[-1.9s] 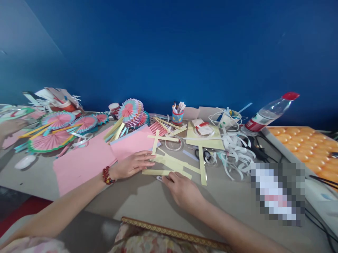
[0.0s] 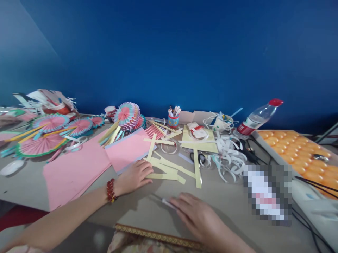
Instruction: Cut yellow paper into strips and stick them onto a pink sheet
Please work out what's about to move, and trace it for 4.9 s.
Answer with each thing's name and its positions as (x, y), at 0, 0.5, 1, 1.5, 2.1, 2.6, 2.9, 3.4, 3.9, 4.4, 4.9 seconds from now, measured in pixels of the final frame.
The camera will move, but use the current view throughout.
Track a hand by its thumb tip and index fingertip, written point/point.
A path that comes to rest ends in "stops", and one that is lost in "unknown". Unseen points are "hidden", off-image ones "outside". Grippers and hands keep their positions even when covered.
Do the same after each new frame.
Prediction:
craft knife: (167, 203) (192, 177) (192, 175) (194, 171) (197, 171) (192, 171) (188, 183) (188, 185) (187, 189) stops
folded yellow paper strip: (165, 176) (170, 175) (172, 174) (173, 171) (178, 172) (173, 180) (170, 182) (170, 181) (169, 180) (174, 180) (175, 181)
left hand: (153, 181)/(153, 174) (158, 171)/(158, 174) (160, 168)/(166, 158) (159, 169)/(167, 160) (168, 176)/(170, 173) (161, 175)/(161, 179) (161, 179)/(159, 182) (160, 179)/(159, 182) (162, 189)/(167, 181) (165, 213)/(175, 183) (165, 213)/(176, 183)
right hand: (181, 210)/(170, 203) (187, 182)/(186, 179) (185, 180)/(188, 182) (188, 177)/(190, 179) (188, 175)/(192, 178) (199, 178)/(192, 169) (200, 192)/(190, 183) (202, 194)/(192, 186) (199, 195)/(190, 189) (199, 195)/(189, 188) (201, 197)/(189, 189)

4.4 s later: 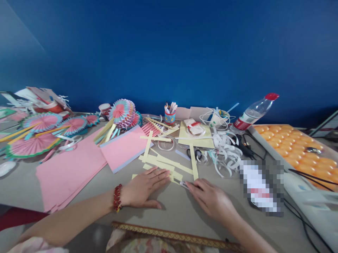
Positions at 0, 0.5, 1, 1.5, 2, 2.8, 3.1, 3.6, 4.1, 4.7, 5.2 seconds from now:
craft knife: (183, 184) (182, 185) (181, 185) (179, 187) (175, 186) (166, 185) (165, 185) (161, 184) (155, 183) stops
folded yellow paper strip: (171, 176) (172, 177) (171, 176) (172, 178) (168, 177) (165, 177) (159, 177) (160, 177) (156, 177) stops
left hand: (161, 209)/(172, 179) (162, 209)/(173, 179) (162, 209)/(172, 179) (162, 210)/(172, 178) (159, 203)/(168, 173) (153, 207)/(164, 177) (147, 199)/(159, 172) (143, 206)/(157, 177) (140, 197)/(153, 173) (135, 203)/(149, 177) (139, 204)/(151, 176)
right hand: (195, 190)/(186, 184) (197, 192)/(186, 185) (195, 193)/(184, 186) (193, 194)/(182, 186) (186, 194)/(177, 185) (178, 194)/(170, 185) (177, 193)/(169, 184) (173, 193)/(165, 185) (166, 192)/(159, 183) (165, 192)/(158, 184) (164, 189)/(157, 183)

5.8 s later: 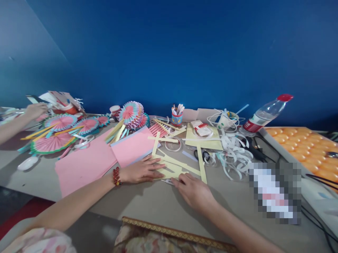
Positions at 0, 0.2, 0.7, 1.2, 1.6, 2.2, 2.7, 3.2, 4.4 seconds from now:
craft knife: (168, 181) (167, 182) (163, 182) (163, 183) (159, 184) (187, 181) (229, 187) hidden (244, 195)
folded yellow paper strip: (167, 175) (167, 176) (167, 175) (167, 175) (167, 175) (168, 174) (177, 171) (177, 172) (183, 173)
black-handled scissors: (202, 155) (202, 155) (202, 155) (202, 155) (202, 155) (202, 155) (202, 155) (202, 155) (188, 158)
left hand: (154, 180)/(165, 176) (154, 181)/(166, 177) (153, 181)/(166, 176) (153, 179)/(165, 176) (153, 179)/(165, 177) (162, 182)/(169, 169) (167, 167)/(171, 163) (169, 166)/(171, 166) (183, 158)/(181, 163)
right hand: (181, 186)/(174, 182) (180, 187)/(173, 181) (175, 189)/(168, 182) (176, 190)/(168, 183) (171, 190)/(165, 186) (198, 191)/(188, 183) (236, 193)/(230, 184) (207, 171)/(207, 174) (199, 174)/(197, 166)

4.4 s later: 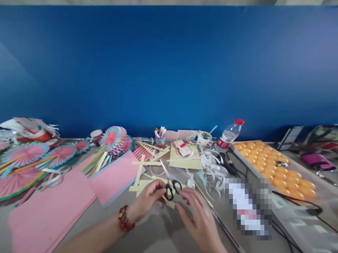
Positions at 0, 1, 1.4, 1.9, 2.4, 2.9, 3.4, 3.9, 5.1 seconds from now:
folded yellow paper strip: (167, 202) (163, 177) (154, 177) stops
bunch of cut yellow paper strips: (148, 184) (165, 175) (156, 176) stops
black-handled scissors: (171, 184) (183, 193) (173, 200) (175, 199) (187, 190) (188, 180) (183, 178) stops
pink sheet with blue borders: (116, 178) (116, 178) (119, 178) (117, 172) (125, 209) (153, 218) stops
left hand: (167, 187)/(165, 191) (159, 179)/(162, 176) (126, 161)/(126, 156) (113, 156)/(117, 155) (132, 176)/(141, 170) (160, 192)/(166, 188) (159, 195)/(164, 193) stops
right hand: (182, 202)/(180, 193) (187, 201)/(187, 196) (183, 206)/(180, 200) (184, 205)/(180, 199) (194, 195)/(192, 190) (193, 183)/(193, 180) (201, 177)/(198, 177) (216, 161)/(217, 165) (226, 142)/(227, 135)

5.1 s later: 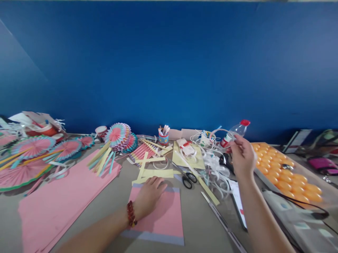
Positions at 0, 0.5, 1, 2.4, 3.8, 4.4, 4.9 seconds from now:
white double-sided tape roll: (222, 138) (220, 141) (219, 146) (178, 187) (170, 188) (181, 192) (181, 192)
left hand: (162, 192)/(167, 189) (161, 192)/(168, 188) (161, 192)/(167, 187) (147, 218)/(155, 199) (138, 191)/(136, 195) (133, 193)/(131, 198) (131, 192)/(130, 197)
right hand: (230, 142)/(232, 135) (228, 146)/(229, 138) (220, 146)/(222, 141) (188, 190)/(188, 197) (171, 196)/(171, 199) (182, 194)/(182, 199) (186, 197)/(180, 195)

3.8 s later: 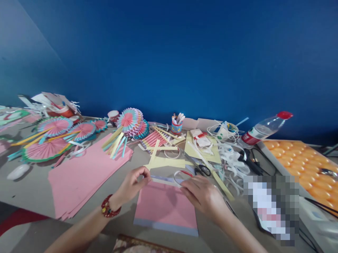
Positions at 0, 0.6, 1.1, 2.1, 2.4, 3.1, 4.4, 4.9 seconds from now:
white double-sided tape roll: (183, 179) (193, 183) (193, 183) (197, 195) (194, 186) (193, 182) hidden hidden
left hand: (150, 177)/(148, 181) (144, 177)/(142, 182) (142, 177)/(141, 181) (142, 180)/(142, 183) (140, 175)/(140, 178) stops
right hand: (184, 187)/(182, 189) (195, 186)/(193, 190) (199, 189)/(192, 186) (203, 197)/(201, 200) (197, 186)/(198, 190) (195, 184)/(194, 188) (194, 186)/(194, 188) (197, 187)/(193, 188)

